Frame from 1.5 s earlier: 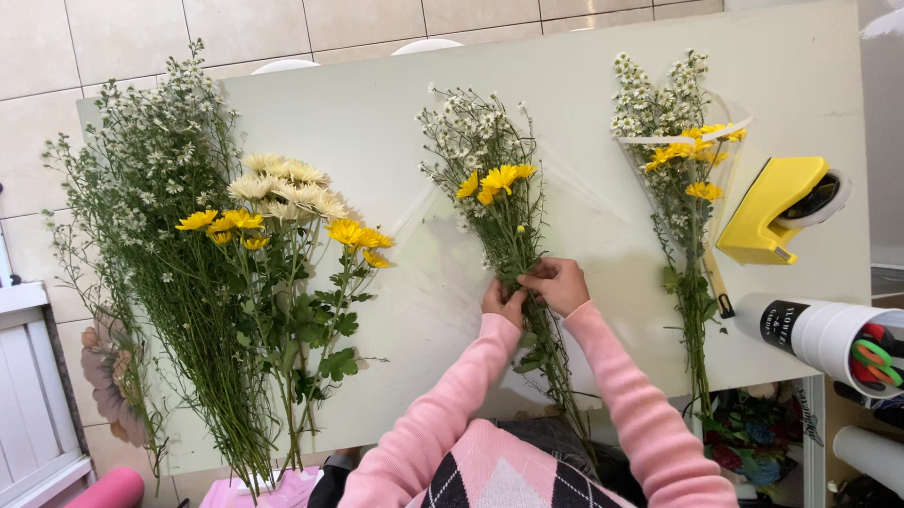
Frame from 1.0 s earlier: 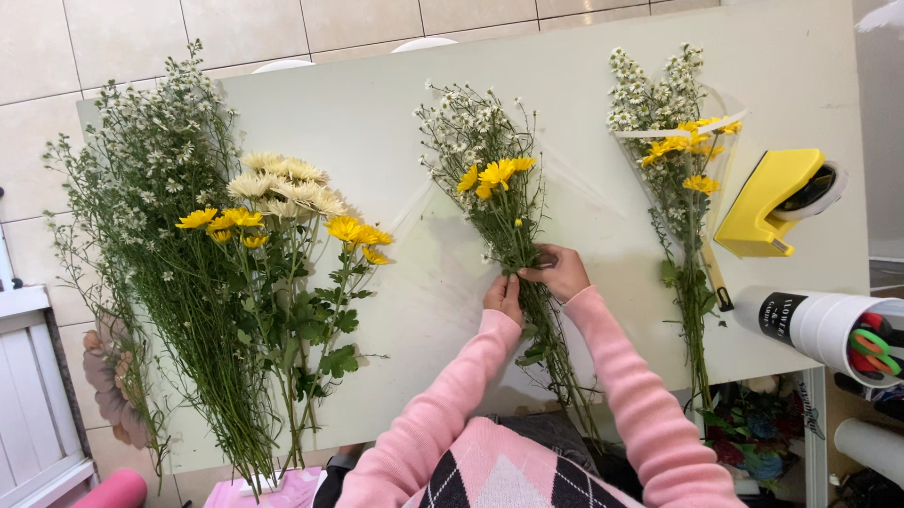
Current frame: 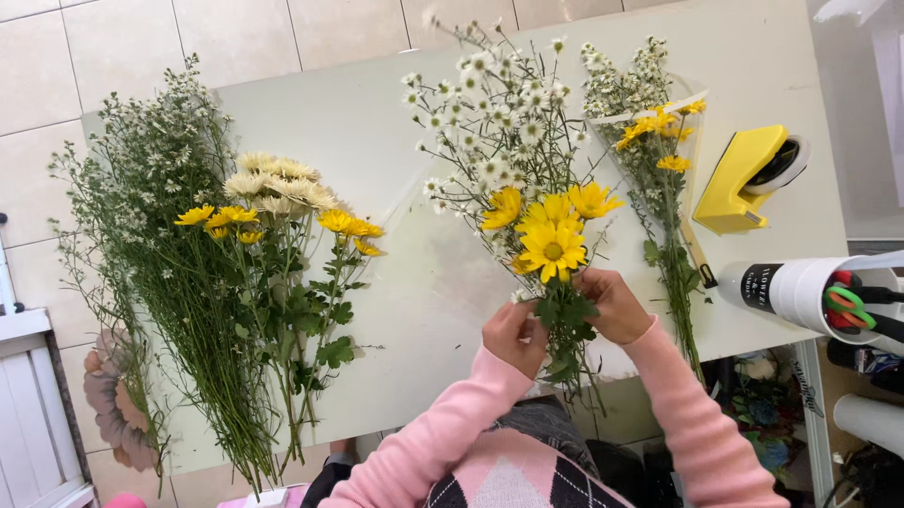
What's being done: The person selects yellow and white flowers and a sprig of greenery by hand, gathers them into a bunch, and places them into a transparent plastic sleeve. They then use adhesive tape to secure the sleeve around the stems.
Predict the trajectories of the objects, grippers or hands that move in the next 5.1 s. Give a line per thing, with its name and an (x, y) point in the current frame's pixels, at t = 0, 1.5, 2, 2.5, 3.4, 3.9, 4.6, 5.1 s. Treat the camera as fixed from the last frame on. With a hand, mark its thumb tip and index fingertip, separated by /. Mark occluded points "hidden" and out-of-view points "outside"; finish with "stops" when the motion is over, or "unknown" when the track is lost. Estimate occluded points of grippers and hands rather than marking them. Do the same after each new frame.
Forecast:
bouquet of yellow daisies and white asters: (544, 261) (497, 251) (489, 260) (503, 246) (509, 247) (501, 246) stops
left hand: (534, 319)/(540, 311) (533, 269)/(497, 267) (531, 262)/(503, 273) (529, 268)/(508, 266) (447, 319)/(444, 304) (360, 310)/(354, 300) (282, 331)/(258, 320) (283, 333)/(264, 319)
right hand: (560, 306)/(566, 295) (508, 282)/(506, 262) (503, 293)/(502, 278) (513, 267)/(520, 255) (520, 269)/(533, 251) (521, 274)/(550, 236) (503, 265)/(513, 266) (508, 267)/(514, 266)

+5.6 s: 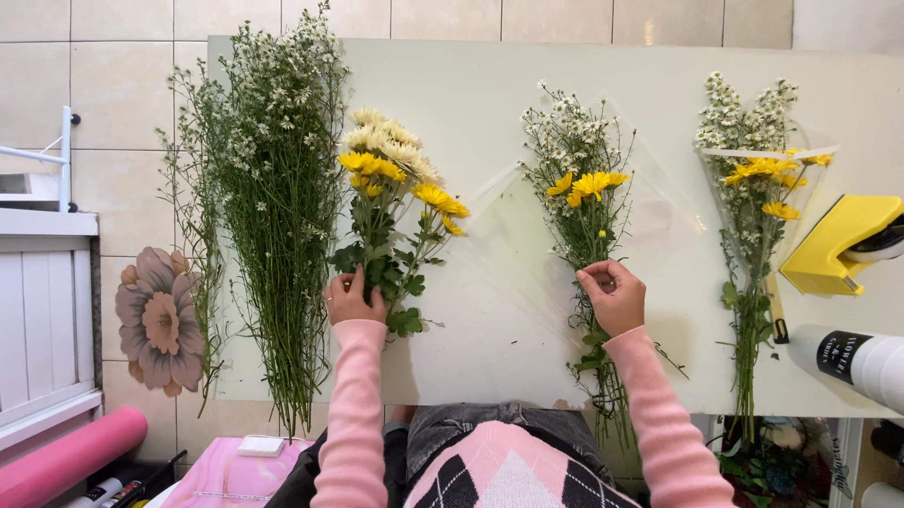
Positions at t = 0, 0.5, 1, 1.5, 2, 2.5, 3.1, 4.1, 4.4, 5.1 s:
small bunch of white aster sprigs: (202, 240) (202, 240) (202, 240) (202, 240) (202, 240) (204, 236) (140, 248) (419, 195) (543, 210) (531, 226)
leafy yellow chrysanthemum stem: (370, 257) (341, 262) stops
single thin white aster sprig: hidden hidden (171, 229) (322, 240) (199, 197) hidden hidden hidden hidden hidden
left hand: (377, 293)/(363, 270) (290, 202)/(274, 212) (258, 234)/(249, 236) (312, 251)/(306, 254) (240, 250)/(232, 253) (231, 282)/(197, 298) (151, 294)/(151, 309) (404, 294)/(416, 290) (499, 309)/(511, 320) (554, 249)/(525, 144)
right hand: (580, 273)/(585, 273) (580, 275)/(585, 273) (579, 281)/(583, 279) (567, 280)/(570, 278) (564, 283)/(569, 280) (567, 288)/(570, 286) (561, 290)/(564, 286) (490, 315)/(485, 275) (502, 254)/(491, 211) (508, 305)/(526, 320)

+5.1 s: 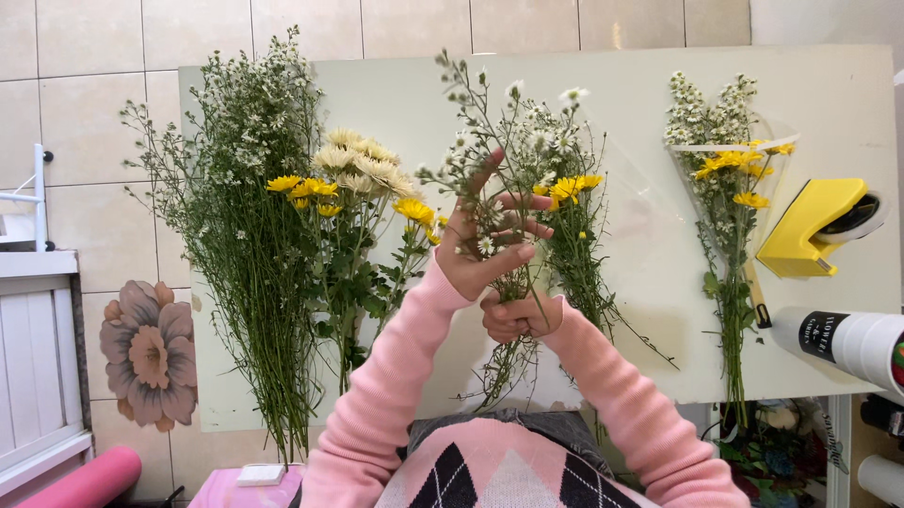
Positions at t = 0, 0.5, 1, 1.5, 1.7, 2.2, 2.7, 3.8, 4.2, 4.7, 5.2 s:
bouquet of yellow daisies and white asters: (575, 254) (575, 254) (575, 254) (575, 254) (575, 254) (575, 254) (573, 256) (596, 240) (596, 244) (596, 255) (591, 254)
small bunch of white aster sprigs: (508, 233) (513, 227) (458, 197) (521, 287) (539, 309) (674, 294) (749, 218) (614, 223) (617, 221) hidden hidden
left hand: (532, 254)/(495, 154) (536, 239)/(530, 190) (428, 181)/(360, 124) (434, 211)/(398, 177) (441, 226)/(407, 195) (486, 270)/(471, 250) (591, 285)/(539, 255) (620, 269)/(602, 263) (620, 273)/(618, 273) (617, 268)/(569, 260) (598, 272)/(578, 262)
right hand: (494, 311)/(514, 324) (494, 303)/(514, 316) (503, 231)/(495, 251) (562, 306)/(579, 334) (570, 349)/(588, 359) (678, 326)/(669, 345) (733, 240)/(717, 254) (607, 223)/(602, 224) (611, 220)/(607, 223) (606, 239)/(599, 231) (599, 248)/(604, 239)

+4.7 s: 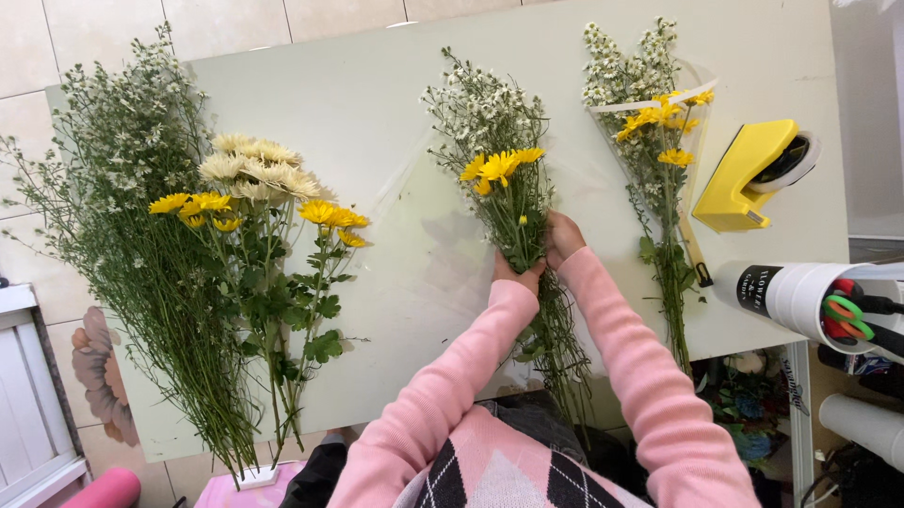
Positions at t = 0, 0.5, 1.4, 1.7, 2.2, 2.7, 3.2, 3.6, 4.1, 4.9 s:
bouquet of yellow daisies and white asters: (520, 237) (518, 236) (525, 224) (524, 226) (547, 208) (521, 211) (512, 208) (516, 208) (514, 202) (456, 173)
small green leaf: hidden hidden hidden hidden (540, 289) (522, 306) (608, 299) hidden hidden hidden
small pale green leaf: hidden hidden hidden hidden hidden hidden (526, 258) (527, 254) (529, 243) (493, 222)
left hand: (542, 249)/(498, 243) (532, 251)/(514, 243) (552, 248)/(508, 233) (562, 254)/(542, 245) (605, 233)/(565, 221) (543, 231)/(547, 263) (526, 225)/(518, 249) (538, 221)/(533, 249) (533, 206)/(531, 235) (473, 174)/(495, 208)
right hand: (538, 216)/(531, 208) (531, 226)/(536, 216) (530, 299)/(526, 288) (519, 301)/(516, 276) (529, 307)/(532, 281) (534, 317)/(556, 293) (582, 306)/(586, 305) (569, 277)/(545, 274) (579, 315)/(551, 360) (612, 311)/(609, 339)

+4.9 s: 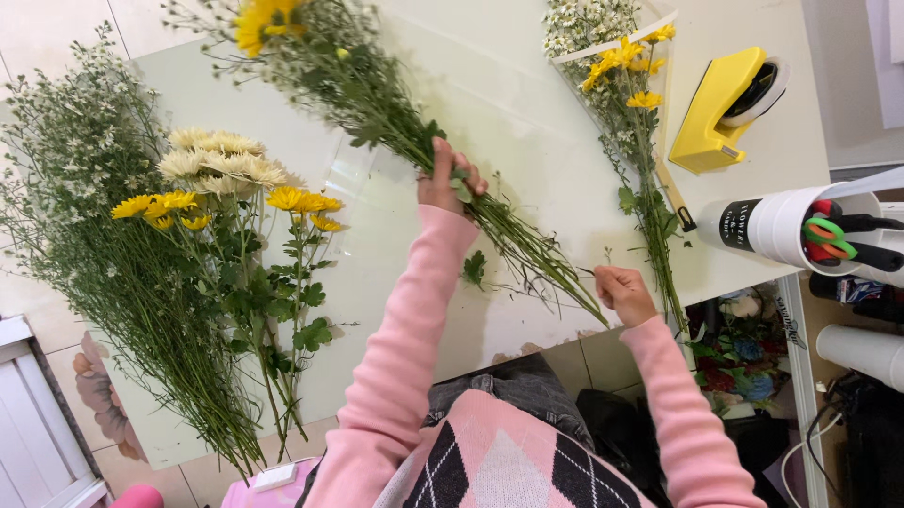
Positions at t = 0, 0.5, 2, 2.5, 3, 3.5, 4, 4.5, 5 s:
bouquet of yellow daisies and white asters: (407, 134) (351, 125) (432, 151) (409, 153) (455, 172) (452, 182) (464, 183) (495, 204) (494, 206)
small pale green leaf: (460, 186) (402, 157) hidden (448, 194) (490, 236) (502, 251) (556, 220) hidden hidden
left hand: (433, 139)/(461, 172) (370, 109)/(394, 138) (458, 155)/(470, 181) (434, 153)/(442, 177) (488, 196)/(495, 223) (485, 206)/(488, 228) (491, 215)/(501, 239) (542, 243)/(537, 257) (534, 247)/(546, 264)
right hand: (596, 268)/(597, 296) (561, 268)/(559, 271) (537, 342)/(544, 339) (643, 274)/(640, 258) (503, 242)/(510, 213) (495, 241)/(489, 244) (528, 230)/(542, 192) (485, 236)/(492, 225) (485, 241)/(511, 235)

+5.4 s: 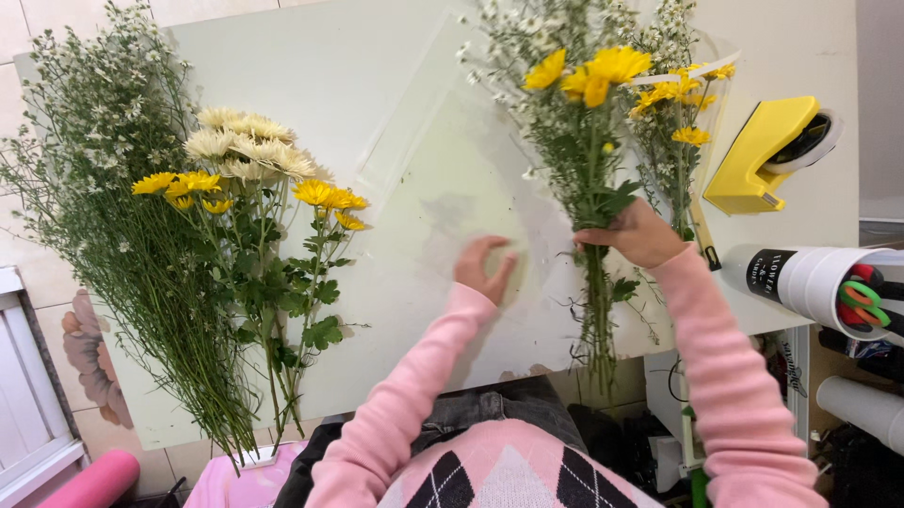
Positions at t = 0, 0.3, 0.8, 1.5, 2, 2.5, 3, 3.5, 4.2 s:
bouquet of yellow daisies and white asters: (590, 190) (643, 196) (577, 228) (641, 242) (695, 263) (772, 267) (568, 200) (612, 199) (618, 203)
transparent plastic sleeve: (466, 178) (465, 179) (481, 178) (487, 170) (487, 174) (478, 149) (486, 180) (466, 173) (464, 173)
left hand: (507, 258)/(503, 239) (433, 226)/(380, 205) (433, 226)/(402, 213) (391, 232)/(386, 206) (412, 232)/(401, 230) (370, 207)/(369, 203) (454, 261)/(474, 230) (409, 232)/(377, 197) (448, 208)/(434, 189)
right hand: (578, 241)/(573, 222) (622, 245)/(628, 234) (562, 273)/(560, 260) (612, 286)/(610, 269) (665, 300)/(661, 296) (720, 307)/(725, 301) (543, 242)/(543, 227) (567, 234)/(587, 234) (577, 233)/(596, 241)

